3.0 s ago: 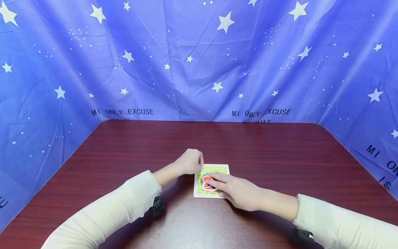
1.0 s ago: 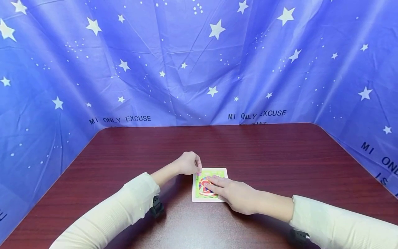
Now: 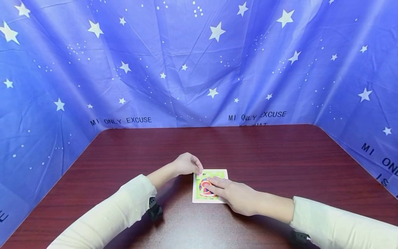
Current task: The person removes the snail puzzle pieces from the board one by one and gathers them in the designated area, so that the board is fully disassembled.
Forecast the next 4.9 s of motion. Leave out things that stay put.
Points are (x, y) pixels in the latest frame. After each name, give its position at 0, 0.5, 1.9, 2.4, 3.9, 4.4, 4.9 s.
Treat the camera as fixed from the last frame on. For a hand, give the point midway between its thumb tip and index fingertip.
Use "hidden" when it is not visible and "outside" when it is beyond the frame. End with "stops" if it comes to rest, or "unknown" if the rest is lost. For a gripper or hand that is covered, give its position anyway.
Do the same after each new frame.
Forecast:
green corner puzzle piece with pink patch: (200, 176) (203, 176) (187, 179) (175, 177) (152, 166) stops
left hand: (204, 174) (208, 173) (190, 176) (176, 173) (156, 166) (153, 166) (152, 166)

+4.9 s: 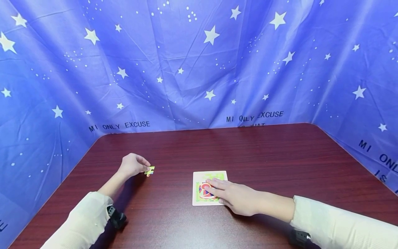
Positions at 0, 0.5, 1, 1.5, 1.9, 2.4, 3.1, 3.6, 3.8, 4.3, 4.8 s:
green edge puzzle piece with two tabs: (210, 177) (210, 177) (210, 177) (210, 177) (210, 177) (210, 177) (209, 178) (209, 177) (209, 177) (207, 173) (197, 172)
left hand: (151, 169) (153, 166) (176, 166) (203, 176) (206, 179) (207, 178) (206, 179) (208, 178) (208, 178) (206, 174) (196, 173)

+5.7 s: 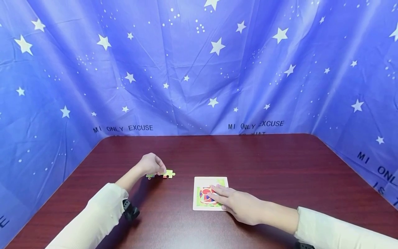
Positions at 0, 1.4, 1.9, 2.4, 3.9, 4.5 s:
left hand: (167, 173) (166, 173) (168, 172) (196, 176) (218, 183) (218, 181)

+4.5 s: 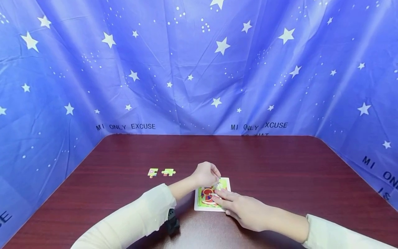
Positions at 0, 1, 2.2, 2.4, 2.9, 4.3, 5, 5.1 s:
plain green corner puzzle piece: (223, 184) (222, 178) (188, 174) (186, 173) (183, 175) hidden (183, 172) (183, 172)
left hand: (220, 182) (223, 177) (189, 172) (187, 172) (184, 172) (204, 186) (206, 195) (207, 195)

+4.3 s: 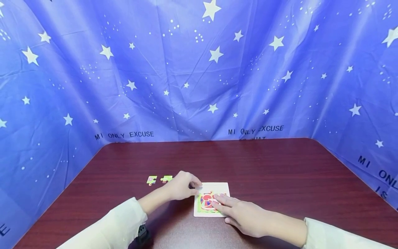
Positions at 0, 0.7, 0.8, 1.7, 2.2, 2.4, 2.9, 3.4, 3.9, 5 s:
green puzzle piece with red snail shell: (204, 199) (203, 198) (203, 197) (203, 196) (202, 195) (202, 195) (201, 196) (202, 196) (202, 195) (190, 191)
left hand: (203, 190) (205, 200) (205, 200) (203, 199) (201, 201) (201, 202) (200, 203) (203, 200) (201, 197) (190, 190)

